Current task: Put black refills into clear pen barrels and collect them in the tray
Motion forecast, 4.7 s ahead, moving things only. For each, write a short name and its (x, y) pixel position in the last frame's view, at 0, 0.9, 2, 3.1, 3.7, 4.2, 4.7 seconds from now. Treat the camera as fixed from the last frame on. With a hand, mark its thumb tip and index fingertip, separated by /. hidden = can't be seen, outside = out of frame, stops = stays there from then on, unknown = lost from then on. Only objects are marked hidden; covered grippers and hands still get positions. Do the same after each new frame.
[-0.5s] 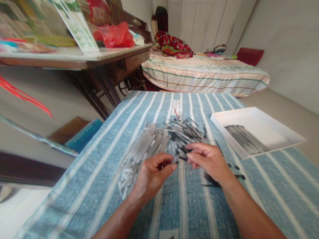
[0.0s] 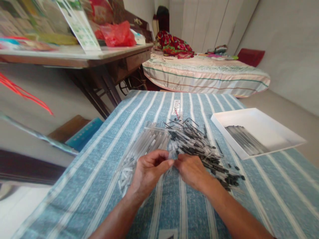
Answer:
clear pen barrel: (172, 156) (178, 164) (180, 170) stops
left hand: (174, 162)/(171, 160) (179, 168)/(179, 171) (181, 176)/(181, 178) (180, 179)/(178, 183) (180, 180)/(178, 183) (180, 179)/(178, 182) (177, 177)/(177, 181)
right hand: (179, 165)/(177, 169) (189, 161)/(185, 160) (187, 165)/(184, 168) (182, 167)/(188, 173) (181, 167)/(192, 177) (181, 166)/(190, 175) (181, 165)/(189, 175)

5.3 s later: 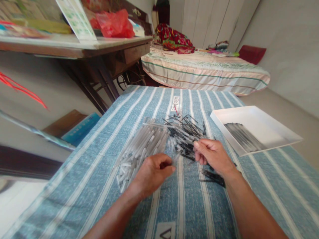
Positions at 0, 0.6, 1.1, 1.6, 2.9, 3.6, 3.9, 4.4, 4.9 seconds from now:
clear pen barrel: (175, 161) (157, 147) (155, 147) (151, 147) (153, 149) (154, 151) (154, 152) (153, 151) (224, 121)
small black end plug: hidden (151, 133) (143, 136) (132, 144) (131, 146) (133, 145) (133, 145) (134, 147) (206, 105)
clear pen cap: hidden hidden hidden (181, 151) (178, 152) (173, 157) (173, 157) (173, 156) hidden
left hand: (174, 167)/(173, 171) (163, 150)/(161, 153) (162, 148)/(160, 151) (156, 146)/(153, 145) (158, 147)/(154, 147) (161, 149)/(159, 150) (162, 150)/(159, 151) (164, 151)/(162, 152) (170, 154)/(167, 149)
right hand: (193, 145)/(197, 158) (188, 155)/(189, 158) (181, 150)/(180, 149) (186, 149)/(187, 147) (179, 155)/(182, 152) (176, 159)/(175, 157) (175, 160)/(174, 158) (174, 159)/(174, 158) (232, 130)/(230, 131)

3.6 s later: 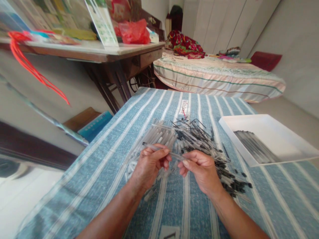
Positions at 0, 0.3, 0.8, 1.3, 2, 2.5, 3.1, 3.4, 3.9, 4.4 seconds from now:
clear pen barrel: (163, 151) (163, 152) (163, 152) (234, 127) hidden hidden hidden hidden hidden hidden
small black end plug: (144, 143) (144, 143) (145, 146) (217, 110) hidden hidden hidden hidden hidden hidden
left hand: (171, 150)/(168, 151) (171, 151)/(168, 152) (173, 152)/(171, 153) (178, 156)/(175, 151) (171, 158)/(170, 155) (168, 158)/(167, 160) (166, 159)/(164, 161) (166, 159)/(163, 162) (167, 154)/(164, 159) (166, 158)/(165, 160)
right hand: (184, 162)/(183, 159) (183, 163)/(183, 160) (182, 161)/(182, 160) (243, 137)/(240, 138) (276, 150)/(276, 154) unknown

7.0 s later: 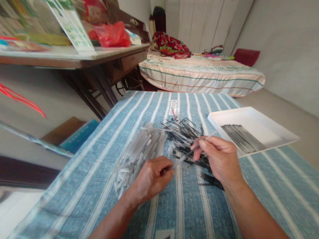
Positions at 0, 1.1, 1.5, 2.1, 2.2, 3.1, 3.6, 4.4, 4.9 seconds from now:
clear pen barrel: (177, 163) (166, 156) (170, 158) (176, 164) (176, 165) (177, 173) stops
small black end plug: hidden hidden (178, 156) (187, 156) (186, 157) hidden hidden hidden hidden
left hand: (173, 170)/(172, 177) (169, 164)/(169, 163) (171, 168)/(171, 170) (173, 174)/(173, 177) (173, 174)/(173, 179) (175, 183)/(174, 187) (174, 183)/(173, 186) (174, 181)/(172, 185) (173, 181)/(170, 184)
right hand: (200, 143)/(196, 146) (177, 153)/(177, 157) (178, 155)/(179, 156) (187, 158)/(189, 159) (188, 159)/(189, 160) (186, 167)/(188, 168) (186, 169)/(186, 169) (183, 163)/(191, 172) (182, 162)/(189, 170)

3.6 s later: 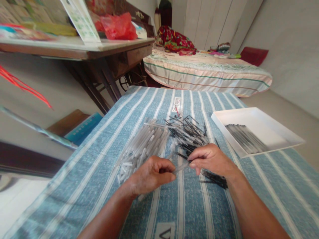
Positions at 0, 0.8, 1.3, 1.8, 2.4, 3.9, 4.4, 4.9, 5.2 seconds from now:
clear pen barrel: (179, 169) (178, 167) (178, 166) (178, 165) (179, 165) (173, 153) (152, 144) (153, 146) (154, 147)
left hand: (177, 178)/(175, 181) (176, 176)/(174, 180) (176, 176)/(173, 179) (174, 173)/(172, 177) (173, 172)/(171, 175) (172, 160)/(168, 166) (160, 146)/(159, 150) stops
right hand: (189, 165)/(189, 165) (186, 159)/(193, 168) (185, 158)/(191, 166) (186, 153)/(190, 164) (185, 154)/(191, 163) (181, 154)/(180, 156) (176, 165)/(171, 165) (175, 165)/(177, 164) (174, 165)/(177, 164)

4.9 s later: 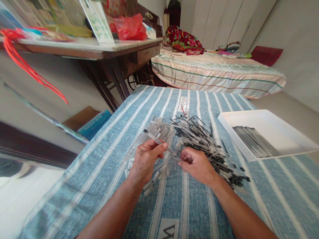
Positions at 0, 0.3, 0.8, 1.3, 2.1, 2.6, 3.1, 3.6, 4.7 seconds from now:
clear pen barrel: (160, 143) (161, 144) (160, 146) (162, 149) (216, 124) (258, 137) hidden hidden hidden
small black end plug: (146, 131) (145, 131) (144, 135) (146, 138) (202, 108) hidden hidden hidden hidden
left hand: (167, 145)/(166, 146) (167, 145)/(166, 146) (169, 148)/(168, 149) (171, 149)/(169, 151) (176, 150)/(172, 148) (175, 155)/(172, 150) (166, 154)/(166, 159) (168, 160)/(167, 163) (169, 154)/(171, 153)
right hand: (180, 163)/(182, 162) (179, 163)/(182, 162) (178, 161)/(178, 160) (181, 161)/(178, 164) (227, 136)/(222, 136) (270, 142)/(268, 145) (273, 142)/(275, 147) (199, 156)/(198, 162) (196, 153)/(194, 155)

